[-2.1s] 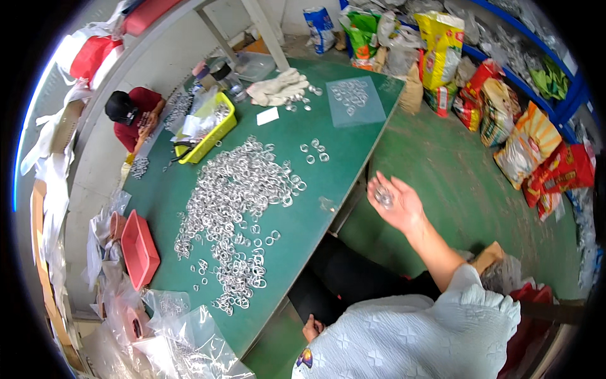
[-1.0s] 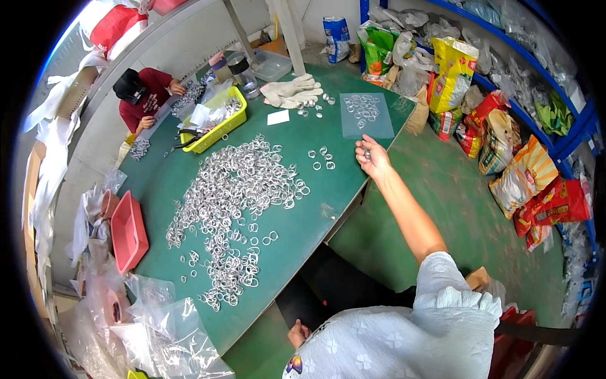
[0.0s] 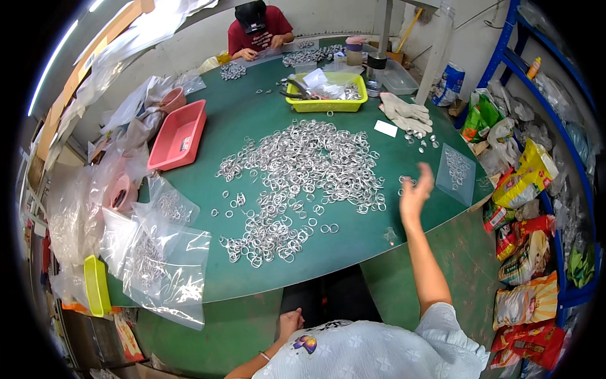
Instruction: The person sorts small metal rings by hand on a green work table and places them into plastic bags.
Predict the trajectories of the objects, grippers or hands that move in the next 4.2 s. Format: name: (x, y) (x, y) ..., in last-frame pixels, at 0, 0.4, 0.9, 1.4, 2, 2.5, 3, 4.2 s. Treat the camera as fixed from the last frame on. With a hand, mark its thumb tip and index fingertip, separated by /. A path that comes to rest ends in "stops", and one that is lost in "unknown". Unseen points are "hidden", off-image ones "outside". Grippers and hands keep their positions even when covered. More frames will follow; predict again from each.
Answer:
handful of metal rings: hidden hidden hidden (309, 288) (298, 211) (256, 201) (269, 205) (275, 202)
left hand: (300, 308)/(302, 321) (300, 309)/(303, 322) (301, 309)/(303, 322) (314, 268)/(325, 279) (296, 193)/(307, 189) (246, 187)/(254, 178) (267, 188)/(275, 185) (258, 189)/(278, 177)
right hand: (406, 179)/(421, 167) (302, 216)/(313, 195) (275, 248)/(273, 237) (354, 189)/(357, 186) (330, 190)/(337, 171) (280, 230)/(273, 218) (320, 184)/(318, 168) (324, 177)/(323, 171)

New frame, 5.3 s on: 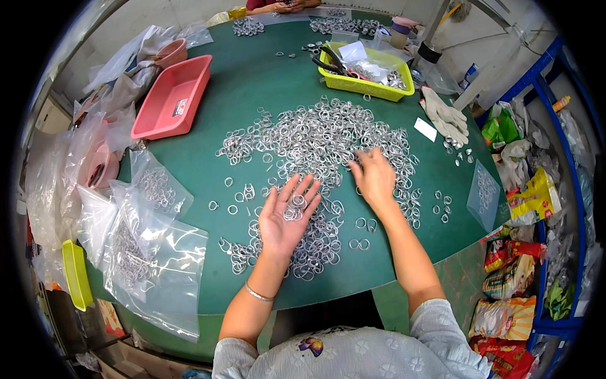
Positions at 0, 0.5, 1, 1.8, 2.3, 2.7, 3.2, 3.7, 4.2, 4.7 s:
right hand: (354, 161)/(358, 155) (354, 174)/(356, 168) (349, 186)/(354, 187) (355, 174)/(358, 175) (365, 160)/(361, 163) (369, 162)/(362, 163) (356, 163)/(359, 158) (354, 161)/(358, 160) (358, 162)/(362, 160) (332, 186)/(331, 182)

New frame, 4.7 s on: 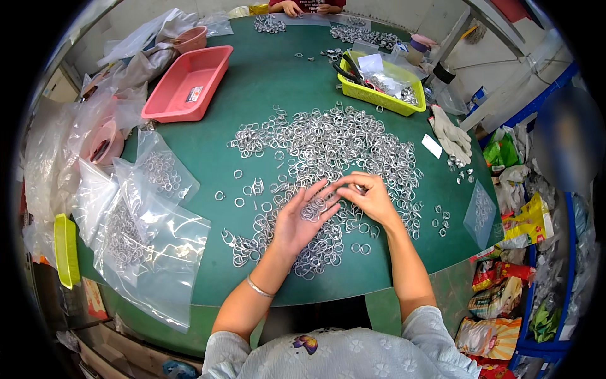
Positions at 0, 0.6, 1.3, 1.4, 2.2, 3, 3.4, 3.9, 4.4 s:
handful of metal rings: (313, 209) (304, 215) (318, 213) (318, 214) hidden (304, 214) (301, 207) (286, 212) (291, 210)
left hand: (301, 186)/(327, 181) (309, 196)/(322, 190) (319, 196)/(336, 189) (320, 197)/(337, 190) unknown
right hand: (342, 189)/(341, 185) (365, 174)/(369, 174) (350, 183)/(347, 185) (352, 181)/(349, 184) (360, 170)/(365, 170) (359, 186)/(360, 184) (343, 196)/(349, 187) (391, 193)/(385, 184) (361, 235)/(342, 217)

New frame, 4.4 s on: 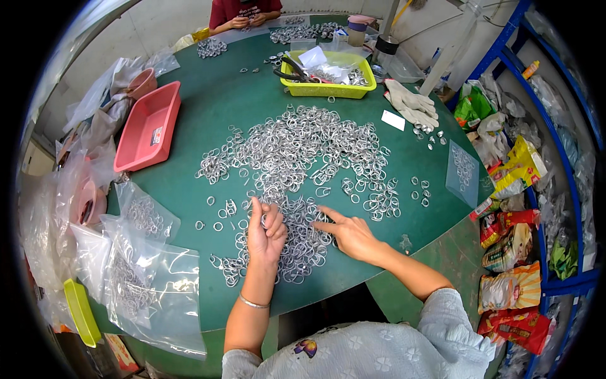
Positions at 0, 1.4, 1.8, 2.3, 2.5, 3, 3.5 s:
small bunch of metal rings: hidden hidden hidden (384, 180) (389, 194) hidden hidden
left hand: (251, 200)/(265, 208) (260, 199)/(271, 195) stops
right hand: (340, 228)/(317, 216) (346, 210)/(352, 204) (336, 207)/(343, 203) (385, 174)/(381, 161) (380, 184)/(374, 176) (363, 214)/(345, 200) (358, 178)/(356, 174)

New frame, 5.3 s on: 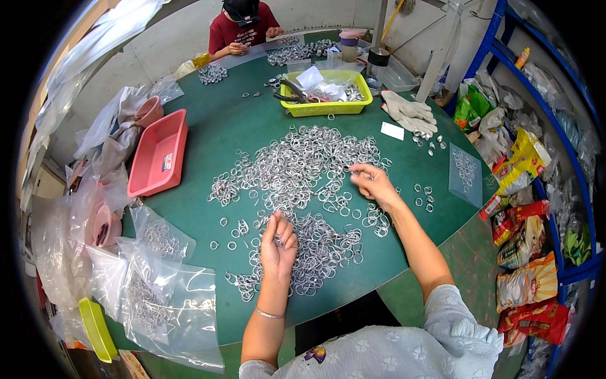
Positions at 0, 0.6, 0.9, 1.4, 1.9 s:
right hand: (356, 181)/(353, 178) (376, 161)/(373, 160) (359, 160)/(357, 169) (334, 170)/(336, 170) (365, 158)/(362, 160)

